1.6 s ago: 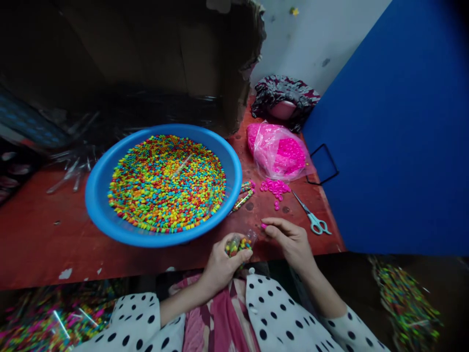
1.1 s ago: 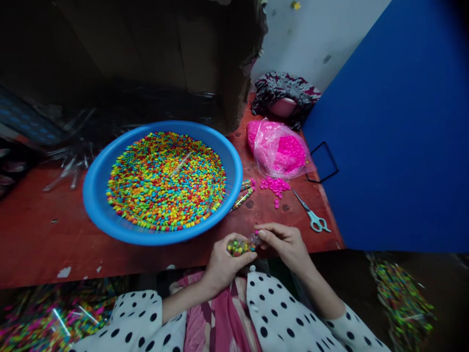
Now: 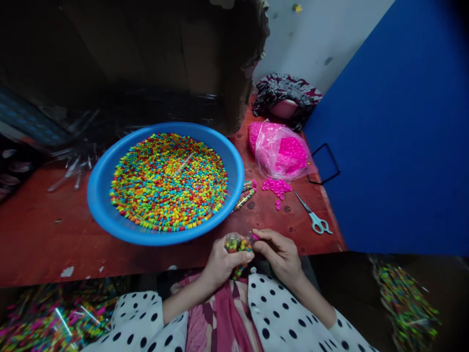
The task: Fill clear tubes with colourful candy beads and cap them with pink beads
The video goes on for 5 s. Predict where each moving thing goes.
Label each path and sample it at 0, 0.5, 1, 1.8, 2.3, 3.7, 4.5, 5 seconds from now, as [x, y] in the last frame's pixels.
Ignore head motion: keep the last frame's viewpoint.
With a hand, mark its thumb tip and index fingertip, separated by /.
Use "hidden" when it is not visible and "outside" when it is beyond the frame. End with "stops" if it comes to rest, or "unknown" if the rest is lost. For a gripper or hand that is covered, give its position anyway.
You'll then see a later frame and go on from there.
bunch of bead-filled clear tubes: [238, 245] [239, 246] [238, 243] [233, 240] [238, 237] [238, 240] [230, 236] [237, 237]
pink bead cap: hidden hidden hidden [278, 203] [268, 214] [254, 227] hidden hidden
left hand: [254, 255]/[245, 249] [256, 256]/[247, 249] [252, 251]/[245, 247] [247, 238]/[242, 231] [252, 238]/[244, 234] [254, 242]/[246, 239] [247, 237]/[249, 242] [255, 243]/[244, 237]
right hand: [258, 243]/[254, 236] [260, 234]/[254, 232] [255, 241]/[253, 233] [276, 194]/[275, 192] [272, 214]/[268, 211] [256, 233]/[253, 228] [278, 201]/[272, 201] [256, 221]/[255, 217]

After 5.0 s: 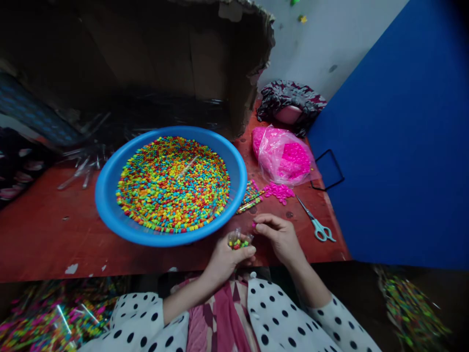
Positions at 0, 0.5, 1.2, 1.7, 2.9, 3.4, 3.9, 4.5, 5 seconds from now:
bead-filled clear tube: hidden hidden hidden hidden hidden hidden hidden [223, 242] [238, 251]
pink bead cap: [254, 225] [249, 231] [248, 235] [246, 239] hidden hidden hidden hidden hidden
pink bead cap: hidden hidden hidden hidden [276, 208] [250, 227] [248, 227] [258, 205] [257, 208]
left hand: [257, 248]/[246, 241] [255, 248]/[244, 240] [254, 248]/[243, 240] [252, 250]/[246, 248] [248, 236]/[247, 231] [250, 240]/[250, 236] [246, 238]/[246, 237] [235, 232]/[237, 225] [241, 232]/[249, 226]
right hand: [258, 225]/[257, 222] [252, 229]/[253, 226] [252, 235]/[246, 232] [251, 244]/[245, 238] [279, 209]/[276, 205] [256, 225]/[250, 223] [250, 234]/[246, 226] [265, 205]/[264, 201] [283, 198]/[279, 197]

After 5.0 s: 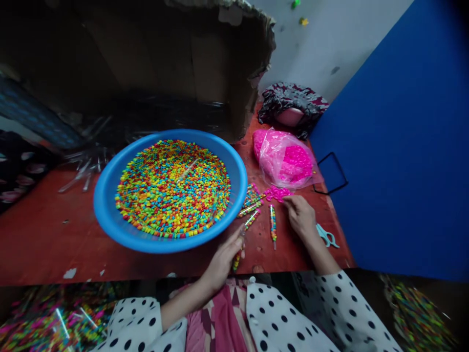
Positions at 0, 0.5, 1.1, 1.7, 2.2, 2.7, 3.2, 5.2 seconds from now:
bead-filled clear tube: [237, 257] [244, 245] [245, 244] [256, 224] [273, 227] stops
pink bead cap: hidden [254, 231] [250, 235] [265, 210] hidden hidden hidden hidden
left hand: [240, 237]/[249, 231] [248, 245]/[252, 239] [246, 243]/[251, 238] [247, 256]/[248, 232] [220, 198]/[209, 206] [216, 192]/[212, 194] [208, 182]/[204, 184] [209, 177]/[221, 181]
right hand: [284, 202]/[280, 200] [256, 231]/[252, 228] [253, 243]/[248, 233] [263, 216]/[262, 208] [272, 210]/[271, 202] [291, 217]/[290, 210] [280, 215]/[279, 205] unknown

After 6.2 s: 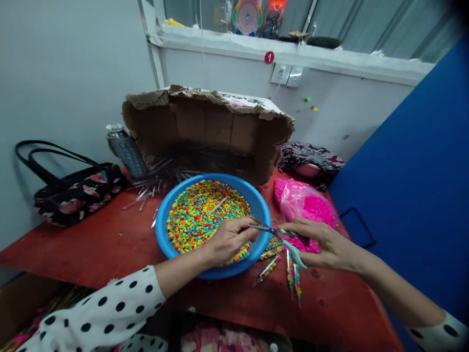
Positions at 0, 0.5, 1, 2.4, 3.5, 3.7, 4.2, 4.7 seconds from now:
light blue scissors: [284, 241] [286, 247] [313, 241] [343, 265] stops
clear tube with candy beads: [251, 229] [251, 241] hidden hidden [275, 272] [275, 273] [278, 277] [277, 276]
left hand: [260, 231]/[260, 242] [263, 244]/[267, 248] [261, 230]/[266, 234] [281, 269]/[284, 266] [278, 270]/[281, 283] [280, 270]/[283, 281] [285, 273]/[288, 280] [283, 275]/[285, 278]
right hand: [296, 253]/[279, 231] [299, 256]/[283, 250] [321, 258]/[304, 235] [304, 254]/[303, 250] [282, 273]/[278, 261] [283, 275]/[281, 267] [287, 278]/[284, 269] [287, 272]/[284, 265]

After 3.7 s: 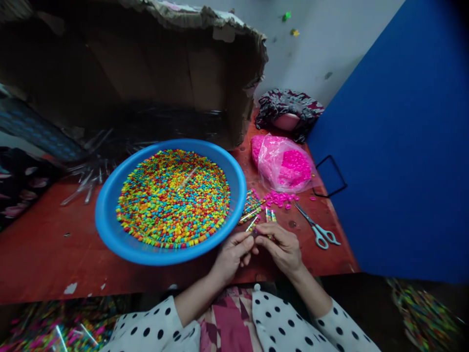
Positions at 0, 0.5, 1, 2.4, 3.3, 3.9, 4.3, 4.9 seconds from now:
clear tube with candy beads: [251, 239] [254, 242] [254, 241] [253, 242] [248, 251] stops
right hand: [258, 239]/[256, 233] [262, 240]/[260, 233] [263, 236]/[260, 229] [262, 243]/[257, 235] [263, 229]/[257, 224] [265, 231]/[257, 226] [263, 236]/[259, 225] [260, 238]/[256, 228]

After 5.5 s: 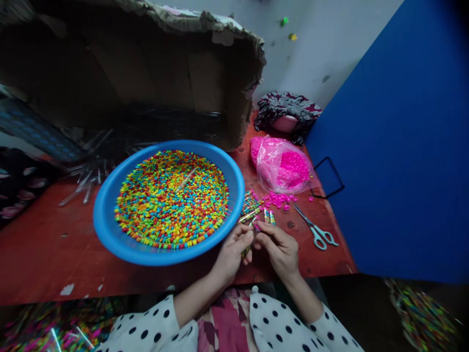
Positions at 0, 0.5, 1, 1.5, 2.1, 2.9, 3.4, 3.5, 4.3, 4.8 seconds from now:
clear tube with candy beads: [247, 248] [252, 247] [253, 250] [254, 230] [251, 255] [210, 225] [199, 216] [196, 216] [192, 197] [200, 214]
pink bead cap: [256, 227] [263, 225] [262, 224] [264, 252] hidden hidden hidden hidden hidden hidden
left hand: [254, 232]/[255, 236] [259, 230]/[258, 230] [257, 232]/[261, 230] [267, 227]/[262, 231] [259, 238]/[265, 234] [197, 213]/[209, 206] [183, 206]/[193, 206] [178, 205]/[188, 204] [112, 219]/[121, 200] [146, 232]/[145, 221]
right hand: [259, 236]/[256, 225] [264, 231]/[264, 222] [275, 226]/[272, 219] [278, 233]/[278, 225] [263, 253]/[255, 248] [219, 236]/[208, 229] [209, 226]/[210, 219] [205, 224]/[206, 215] [202, 196]/[206, 194] [209, 199]/[215, 201]

